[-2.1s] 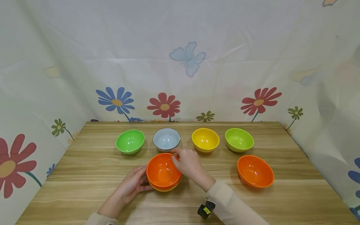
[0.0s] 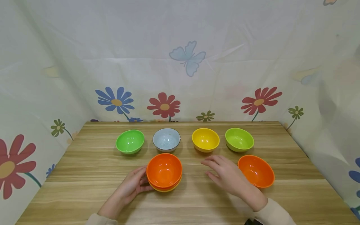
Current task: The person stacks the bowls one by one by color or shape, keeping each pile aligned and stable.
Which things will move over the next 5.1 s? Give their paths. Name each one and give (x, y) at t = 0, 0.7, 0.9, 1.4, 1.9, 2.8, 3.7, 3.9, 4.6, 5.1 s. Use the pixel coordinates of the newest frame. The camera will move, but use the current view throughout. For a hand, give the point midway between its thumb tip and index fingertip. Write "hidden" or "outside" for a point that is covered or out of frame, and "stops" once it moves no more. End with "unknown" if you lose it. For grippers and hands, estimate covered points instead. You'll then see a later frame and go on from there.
right hand: (205, 166) (233, 157) (241, 156) (252, 154) (258, 155) (263, 160) (265, 162) (265, 162) (265, 161) (262, 161)

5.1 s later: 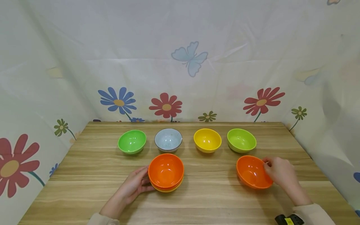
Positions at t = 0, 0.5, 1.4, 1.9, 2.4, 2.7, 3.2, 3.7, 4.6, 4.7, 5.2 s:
orange plastic bowl: (255, 173) (249, 170) (231, 167) (221, 164) (212, 162) (206, 158) (197, 154) (186, 153) (169, 163) (169, 164) (166, 167)
right hand: (264, 162) (257, 159) (239, 154) (229, 151) (220, 149) (214, 145) (205, 139) (195, 137) (179, 147) (178, 147) (177, 150)

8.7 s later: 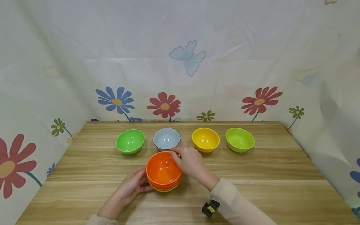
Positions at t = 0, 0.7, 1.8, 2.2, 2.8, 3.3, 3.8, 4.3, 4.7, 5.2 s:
left hand: (155, 164) (155, 164) (154, 164) (154, 164) (155, 164) (153, 164) (146, 162) (135, 159) (126, 157) (118, 151)
right hand: (173, 151) (181, 149) (181, 157) stops

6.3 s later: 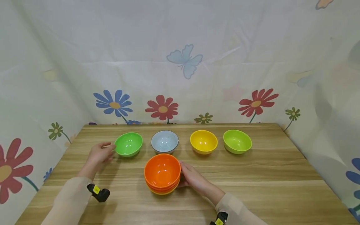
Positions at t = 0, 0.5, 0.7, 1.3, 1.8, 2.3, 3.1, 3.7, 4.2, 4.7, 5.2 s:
bright green plastic bowl: (128, 145) (128, 145) (128, 145) (128, 145) (129, 144) (129, 145) (126, 147) (125, 151) (130, 151) (131, 152) (140, 152)
left hand: (118, 143) (120, 143) (121, 143) (121, 142) (120, 142) (120, 143) (119, 142) (119, 141) (125, 139) (129, 137) (138, 137)

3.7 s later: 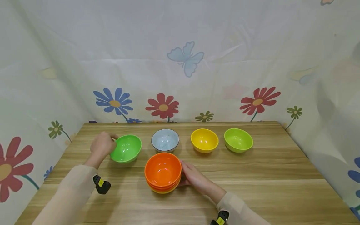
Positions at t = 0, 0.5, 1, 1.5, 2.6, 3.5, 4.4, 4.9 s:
bright green plastic bowl: (125, 149) (130, 150) (132, 151) (141, 151) (159, 162) (162, 166) stops
left hand: (120, 140) (125, 138) (129, 136) (139, 136) (158, 145) (161, 150) stops

